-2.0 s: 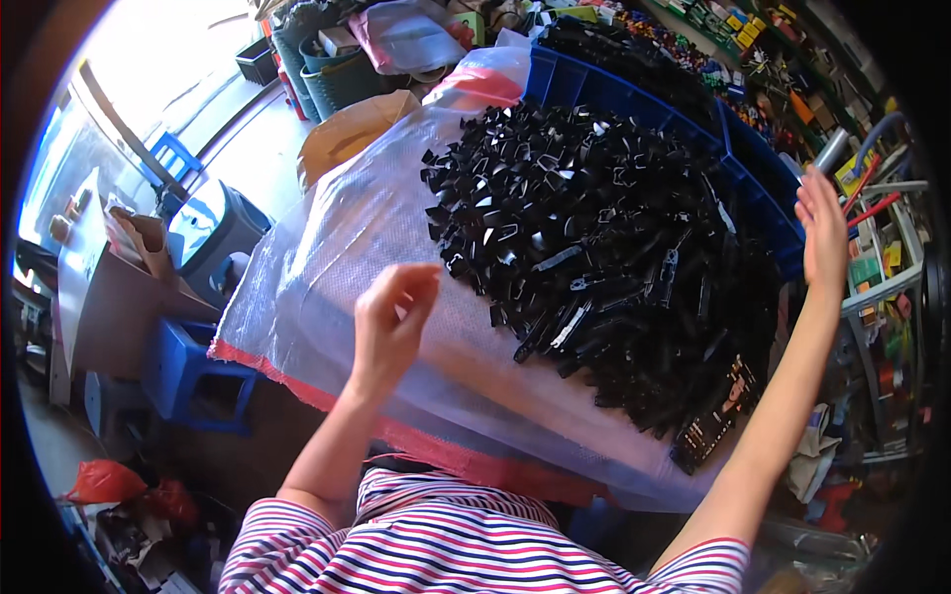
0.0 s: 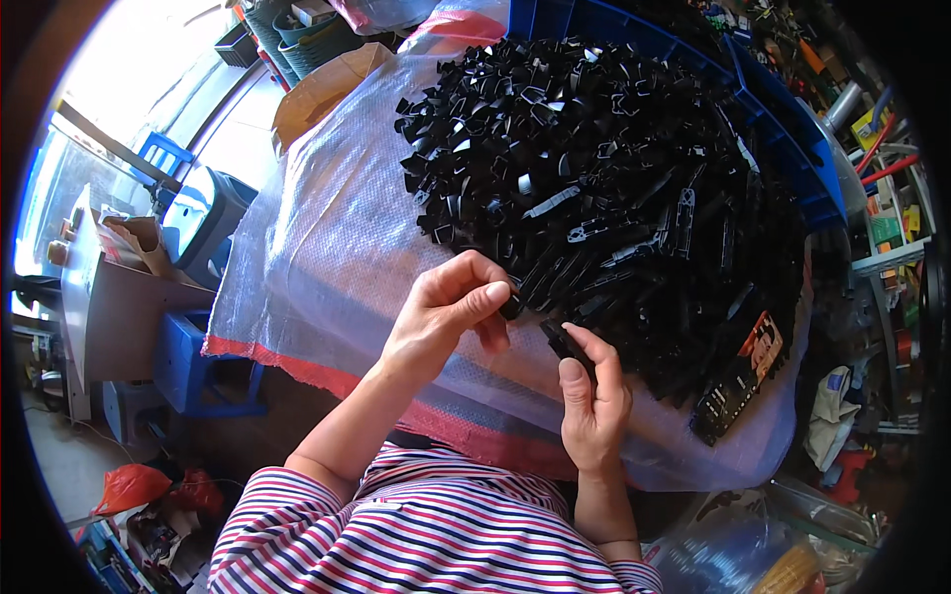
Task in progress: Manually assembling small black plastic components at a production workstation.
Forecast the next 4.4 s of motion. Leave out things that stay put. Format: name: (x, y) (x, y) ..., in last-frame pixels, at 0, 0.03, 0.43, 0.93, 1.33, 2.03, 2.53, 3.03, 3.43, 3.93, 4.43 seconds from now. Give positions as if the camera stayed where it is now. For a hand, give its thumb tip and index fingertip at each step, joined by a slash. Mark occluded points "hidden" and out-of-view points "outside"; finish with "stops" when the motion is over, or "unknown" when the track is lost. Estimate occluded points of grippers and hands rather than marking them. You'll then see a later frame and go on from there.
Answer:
long black plastic clip: (566, 349) (564, 349) (553, 347) (491, 336) (406, 232) (405, 244) (415, 241) (429, 243) (419, 254) (436, 304) (464, 308)
small black plastic bracket: (510, 304) (509, 305) (528, 324) hidden hidden hidden hidden hidden hidden hidden hidden
long black plastic clip: hidden hidden hidden hidden hidden (560, 360) (532, 361) (519, 377) (535, 368) (534, 361) (540, 350)
small black plastic bracket: hidden hidden hidden hidden hidden hidden hidden hidden (443, 247) (487, 308) (521, 334)
left hand: (498, 283)/(505, 286) (498, 284)/(504, 291) (523, 304)/(528, 306) (467, 321)/(497, 326) (436, 223)/(429, 218) (426, 229)/(422, 222) (429, 235)/(433, 213) (434, 247)/(437, 230) (427, 244)/(434, 231) (470, 305)/(473, 296) (521, 312)/(524, 313)
right hand: (565, 361)/(569, 331) (567, 362)/(569, 333) (562, 360)/(561, 339) (493, 357)/(498, 342) (542, 322)/(523, 295) (542, 357)/(544, 328) (512, 372)/(526, 337) (495, 387)/(509, 352) (500, 376)/(521, 338) (499, 367)/(522, 326) (513, 353)/(545, 325)

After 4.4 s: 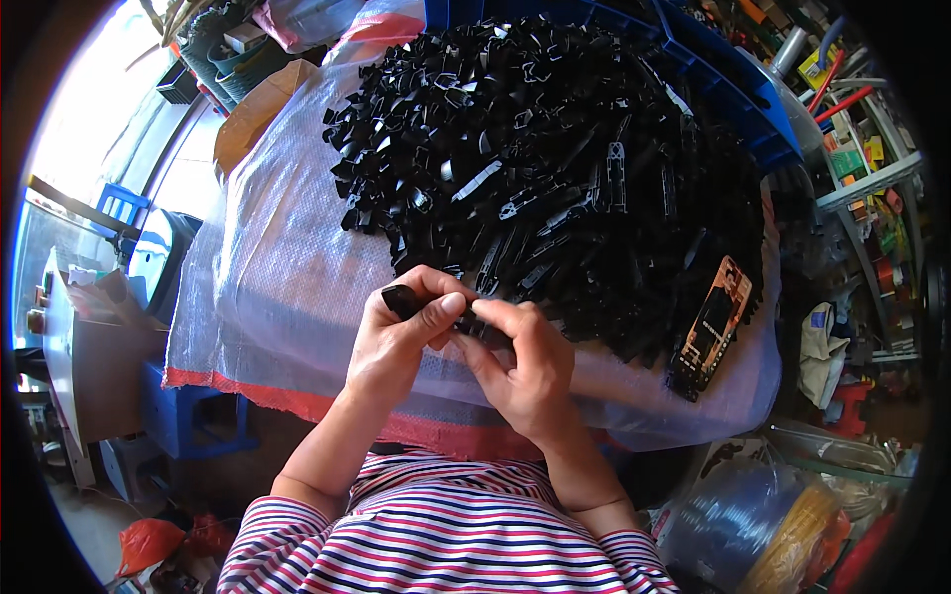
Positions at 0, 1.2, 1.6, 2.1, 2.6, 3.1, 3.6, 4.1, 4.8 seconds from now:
long black plastic clip: (401, 301) (410, 304) (432, 327) (274, 259) (318, 235) (404, 296) (397, 295) (410, 332) (316, 291)
long black plastic clip: (484, 331) (491, 325) (486, 328) (289, 236) (353, 260) (426, 287) (416, 287) (421, 312) hidden
long black plastic clip: hidden hidden hidden hidden (466, 253) (505, 318) (527, 335) (488, 337) (341, 260)
small black plastic bracket: hidden hidden hidden hidden (347, 231) (395, 265) (465, 314) (467, 323) hidden
left hand: (457, 295)/(463, 296) (466, 295)/(470, 289) (475, 306)/(472, 301) (320, 252)/(317, 229) (341, 226)/(335, 209) (473, 306)/(486, 290) (458, 290)/(464, 289) (465, 307)/(459, 302) (368, 267)/(354, 255)
right hand: (460, 339)/(484, 305) (512, 337)/(502, 329) (499, 327)/(493, 333) (487, 197)/(473, 170) (501, 263)/(497, 238) (479, 325)/(499, 299) (513, 349)/(524, 309) (491, 344)/(496, 340) (486, 259)/(480, 243)

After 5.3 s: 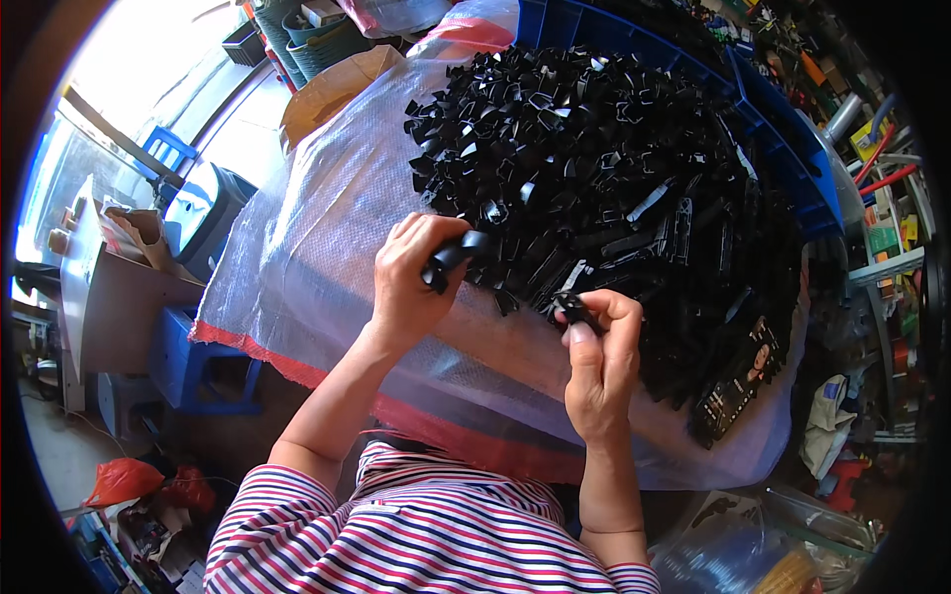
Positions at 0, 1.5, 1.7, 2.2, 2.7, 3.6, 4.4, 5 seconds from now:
long black plastic clip: (437, 273) (457, 290) (462, 306) (436, 308) (484, 339) hidden hidden hidden
long black plastic clip: (471, 244) (486, 264) (493, 280) (469, 278) (518, 312) hidden hidden hidden
long black plastic clip: (576, 312) (540, 335) (538, 335) (560, 315) hidden hidden hidden hidden
long black plastic clip: hidden hidden hidden hidden hidden hidden (571, 315) (548, 375)
left hand: (466, 251)/(463, 233) (520, 293)/(519, 289) (526, 301)/(518, 295) (507, 306)/(511, 278) (532, 343)/(547, 311) (450, 299)/(472, 275) (468, 296)/(469, 278) (484, 286)/(497, 252)
right hand: (574, 324)/(583, 291) (550, 354)/(546, 336) (552, 351)/(544, 340) (544, 333)/(559, 292) (494, 387)/(542, 321) (848, 116)/(845, 109) (577, 322)/(578, 298) (531, 379)/(542, 354)

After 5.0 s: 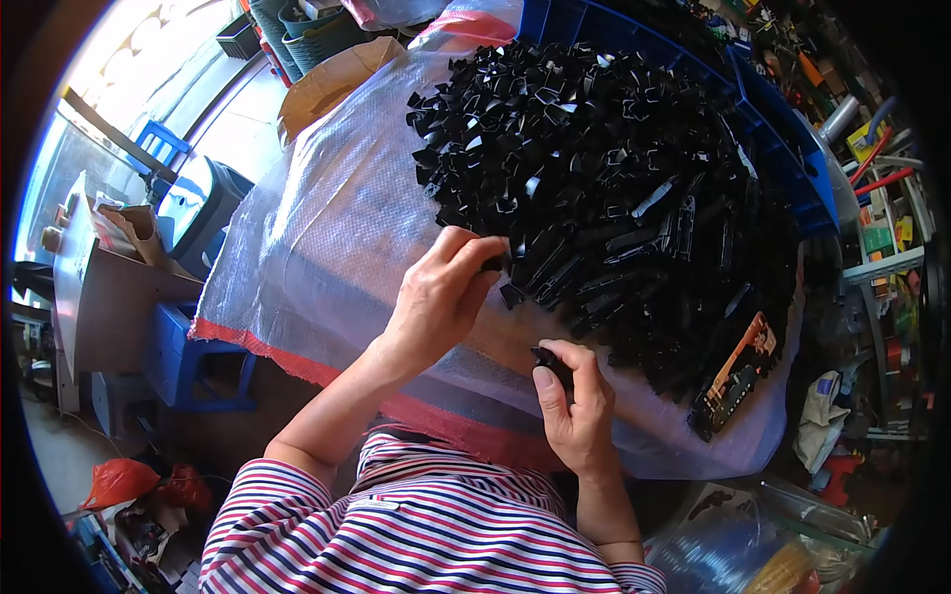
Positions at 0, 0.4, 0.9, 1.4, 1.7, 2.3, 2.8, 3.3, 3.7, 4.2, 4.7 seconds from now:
long black plastic clip: (554, 368) (557, 355) (549, 344) (474, 302) (420, 259) (479, 309) (478, 299) (481, 308) (482, 343) (467, 302) (483, 319)
small black plastic bracket: (495, 263) (516, 315) (530, 323) hidden hidden hidden hidden hidden hidden hidden hidden
long black plastic clip: hidden hidden hidden hidden hidden (579, 339) (562, 348) (555, 346) (524, 330) (484, 276) (504, 298)
long black plastic clip: hidden hidden hidden hidden hidden hidden hidden hidden hidden (592, 312) (566, 332)
left hand: (490, 279)/(504, 246) (512, 287)/(511, 293) (527, 301)/(526, 306) (451, 284)/(487, 289) (447, 253)/(437, 247) (522, 320)/(529, 310) (527, 307)/(534, 301) (531, 315)/(534, 308) (528, 337)/(532, 324) (497, 294)/(497, 271) (489, 314)/(500, 285)
right hand: (538, 372)/(548, 348) (555, 367)/(558, 337) (559, 361)/(551, 351) (539, 339)/(548, 318) (601, 313)/(598, 278) (572, 353)/(604, 326) (570, 364)/(571, 344) (565, 362)/(565, 347) (532, 350)/(535, 342) (580, 305)/(591, 291) (551, 349)/(587, 337)

